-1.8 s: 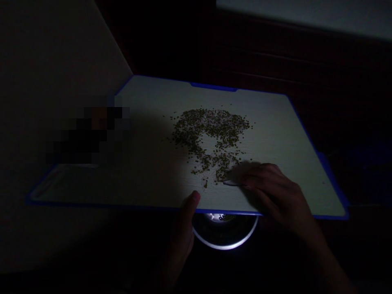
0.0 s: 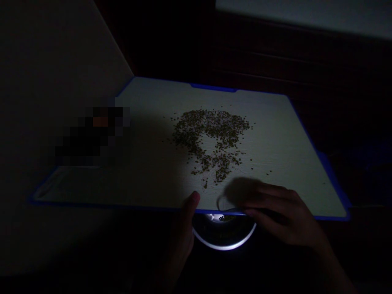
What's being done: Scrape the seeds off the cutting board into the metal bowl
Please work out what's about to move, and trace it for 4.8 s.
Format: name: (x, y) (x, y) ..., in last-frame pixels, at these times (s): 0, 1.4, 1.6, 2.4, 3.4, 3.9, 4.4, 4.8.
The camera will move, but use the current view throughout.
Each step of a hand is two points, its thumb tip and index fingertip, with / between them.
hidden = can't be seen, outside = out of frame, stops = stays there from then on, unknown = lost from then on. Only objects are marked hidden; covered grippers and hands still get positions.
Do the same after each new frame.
small clear plastic spoon: (233, 211) (240, 181) (239, 182) (235, 195) (239, 184) (235, 189) (232, 193) (230, 199)
right hand: (248, 212)/(240, 210) (255, 189)/(247, 185) (255, 189)/(247, 187) (248, 200)/(242, 198) (254, 192)/(245, 184) (249, 195)/(241, 191) (248, 199)/(236, 196) (248, 206)/(234, 201)

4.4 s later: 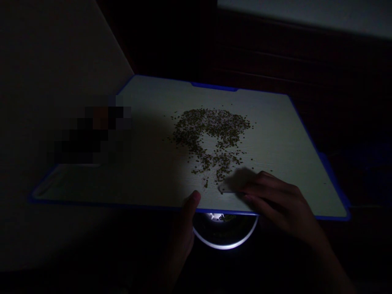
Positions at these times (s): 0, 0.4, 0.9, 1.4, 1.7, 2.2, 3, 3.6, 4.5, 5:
small clear plastic spoon: (233, 192) (231, 198) (232, 204) (233, 208) (233, 210) (233, 191) (233, 205) (234, 211) (281, 169) (270, 182)
right hand: (249, 199)/(237, 195) (249, 205)/(235, 200) (247, 210)/(238, 204) (248, 212)/(238, 207) (249, 209)/(239, 205) (248, 198)/(237, 194) (247, 208)/(238, 205) (249, 212)/(239, 210) (292, 180)/(286, 173) (283, 193)/(276, 185)

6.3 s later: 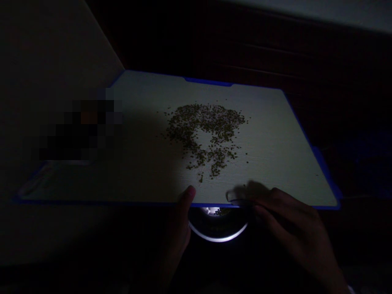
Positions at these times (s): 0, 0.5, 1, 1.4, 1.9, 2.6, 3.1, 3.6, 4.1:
small clear plastic spoon: (241, 200) (254, 184) (244, 193) (236, 200) (257, 193) (257, 161) (258, 171) (246, 181) (231, 192)
right hand: (258, 212)/(248, 204) (272, 198)/(266, 191) (261, 204)/(250, 197) (251, 214)/(241, 206) (275, 208)/(267, 199) (272, 164)/(263, 162) (273, 177)/(266, 176) (261, 191)/(252, 184) (247, 203)/(236, 195)

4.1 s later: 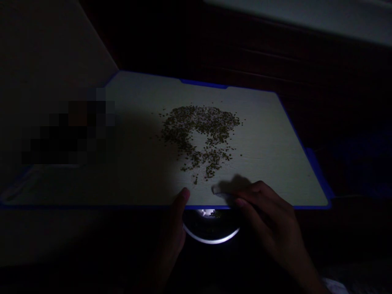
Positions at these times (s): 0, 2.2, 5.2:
small clear plastic spoon: (225, 194) (229, 163) (218, 195)
right hand: (241, 205)/(230, 196) (243, 169)/(235, 165) (230, 199)/(224, 198)

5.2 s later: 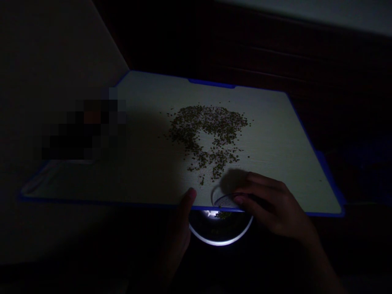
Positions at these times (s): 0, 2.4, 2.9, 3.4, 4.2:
small clear plastic spoon: (225, 197) (233, 173) (232, 177) (233, 180) (230, 197)
right hand: (238, 201)/(231, 200) (248, 177)/(240, 174) (247, 182)/(239, 180) (247, 184)/(241, 184) (244, 198)/(235, 199)

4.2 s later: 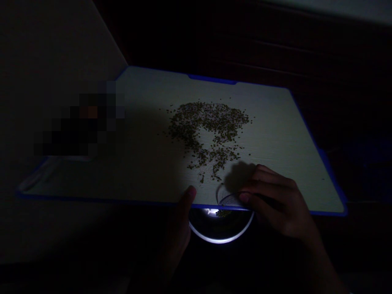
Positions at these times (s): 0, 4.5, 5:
small clear plastic spoon: (230, 195) (229, 185) (228, 184)
right hand: (244, 196)/(235, 198) (245, 189)/(236, 185) (244, 190)/(236, 186)

